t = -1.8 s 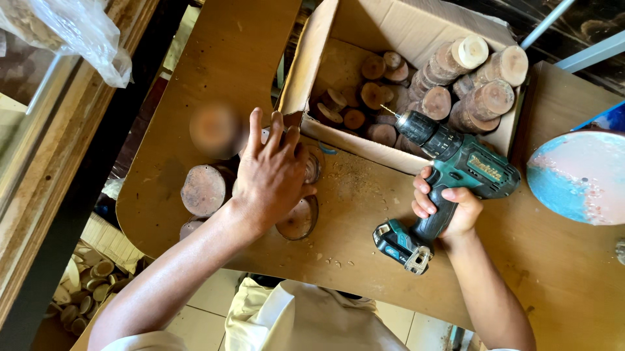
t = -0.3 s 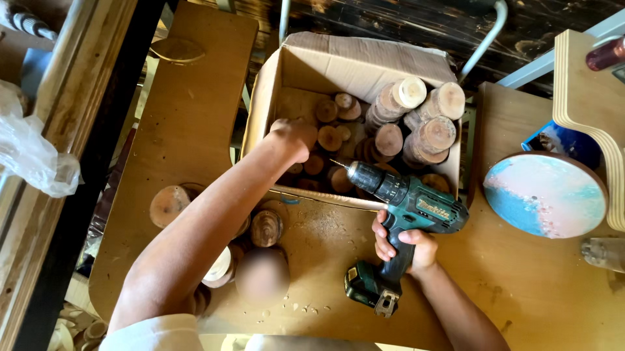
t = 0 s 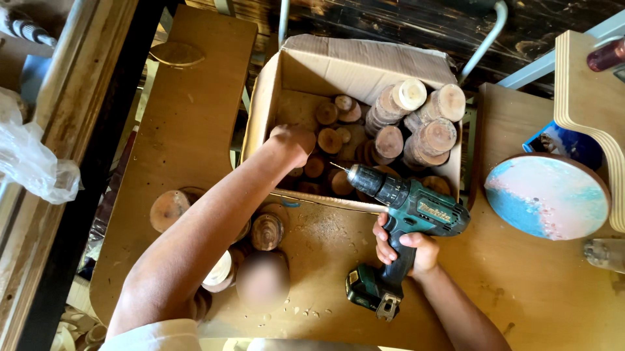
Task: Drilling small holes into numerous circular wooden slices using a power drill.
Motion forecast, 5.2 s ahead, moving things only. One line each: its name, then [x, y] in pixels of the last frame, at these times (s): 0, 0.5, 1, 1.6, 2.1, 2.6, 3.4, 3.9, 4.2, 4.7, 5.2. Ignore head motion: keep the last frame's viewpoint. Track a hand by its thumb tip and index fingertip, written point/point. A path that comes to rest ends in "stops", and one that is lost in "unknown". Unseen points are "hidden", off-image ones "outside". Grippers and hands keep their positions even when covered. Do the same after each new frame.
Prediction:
teal Makita cordless drill: [411, 214] [411, 215] [408, 216] [412, 218] [421, 220] [422, 225] [418, 218] [419, 218] [418, 220] [420, 237] [416, 233]
round wooden slice: hidden hidden [346, 190] [309, 166] [310, 170] [317, 159] [318, 167] [312, 179] [313, 177] [313, 174] [318, 175]
left hand: [294, 157]/[298, 155] [304, 155]/[302, 149] [332, 198]/[365, 171] [293, 174]/[314, 147] [301, 178]/[312, 148] [310, 172]/[318, 147] [311, 174]/[320, 165] [318, 188]/[307, 162] [314, 185]/[308, 161] [316, 182]/[305, 158] [325, 188]/[310, 164]
right hand: [404, 244]/[381, 221] [404, 245]/[381, 223] [406, 244]/[378, 218] [405, 240]/[381, 222] [411, 246]/[394, 224] [414, 249]/[396, 229] [411, 245]/[389, 221] [410, 245]/[389, 221] [410, 247]/[388, 224] [406, 267]/[388, 239] [401, 262]/[382, 235]

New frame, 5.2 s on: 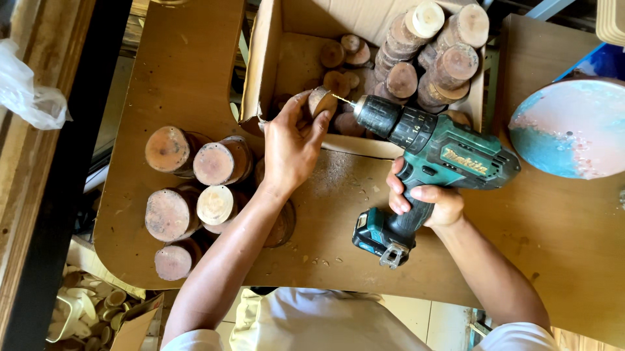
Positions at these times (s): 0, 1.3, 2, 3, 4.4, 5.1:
teal Makita cordless drill: [432, 164] [435, 164] [435, 164] [435, 150] stops
left hand: [330, 113]/[314, 91] [329, 116]/[316, 94] [326, 118]/[315, 95] [327, 118]/[310, 102] stops
right hand: [415, 197]/[394, 169] [418, 198]/[400, 173] [417, 197]/[400, 172] [424, 187]/[404, 167] [418, 191]/[399, 168] [418, 190]/[400, 169]

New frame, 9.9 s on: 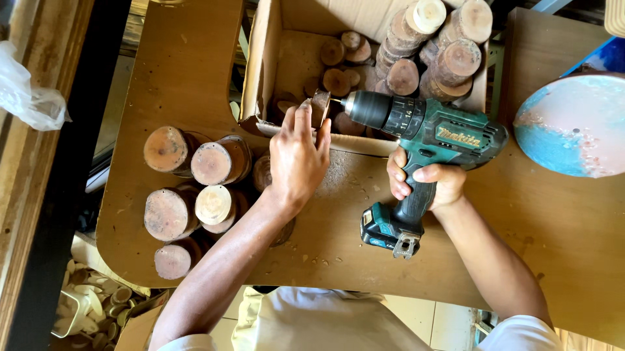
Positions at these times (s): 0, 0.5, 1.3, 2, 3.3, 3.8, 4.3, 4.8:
left hand: [327, 122]/[311, 106] [327, 122]/[311, 106] [326, 122]/[311, 105] [328, 122]/[312, 106] [327, 123]/[311, 107] [332, 123]/[316, 110] [328, 121]/[311, 114] [324, 113]/[324, 111]

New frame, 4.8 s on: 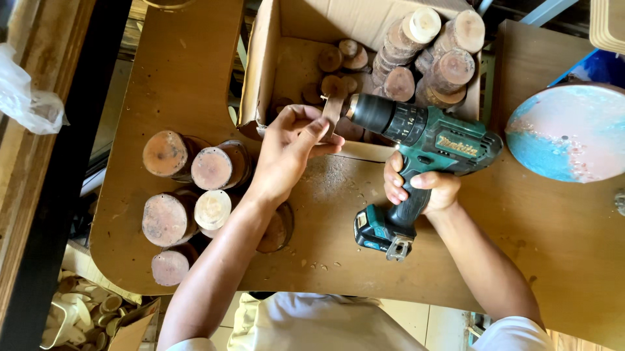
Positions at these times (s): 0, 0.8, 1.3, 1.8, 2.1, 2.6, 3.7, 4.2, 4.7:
round wooden slice: [331, 116] [328, 121] [330, 121] [325, 121] [321, 121] [327, 121] [328, 120] [325, 119] [317, 120]
left hand: [324, 119]/[323, 117] [314, 122]/[322, 113] [330, 123]/[339, 125] [325, 120]/[333, 106] [319, 123]/[325, 107] [327, 123]/[330, 109] [328, 120]/[331, 110] [323, 124]/[326, 114] [315, 123]/[316, 113]

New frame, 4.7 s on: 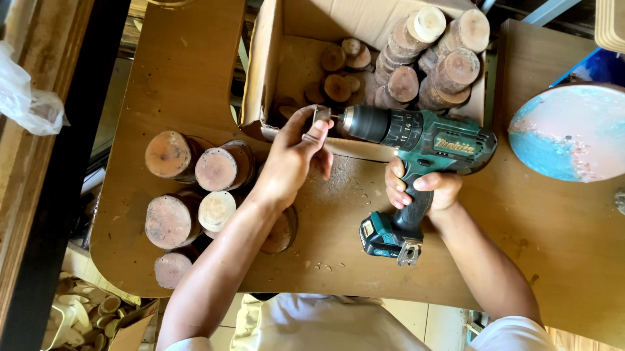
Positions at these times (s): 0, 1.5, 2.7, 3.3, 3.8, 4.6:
round wooden slice: [321, 119] [332, 145] [338, 131] [347, 131] [331, 129] [267, 197]
left hand: [320, 122]/[320, 112] [311, 120]/[360, 117] [307, 117]/[337, 115] [349, 147]/[339, 139] [339, 151]/[322, 144] [262, 189]/[251, 166]
right hand: [421, 190]/[398, 174] [420, 186]/[391, 162] stops

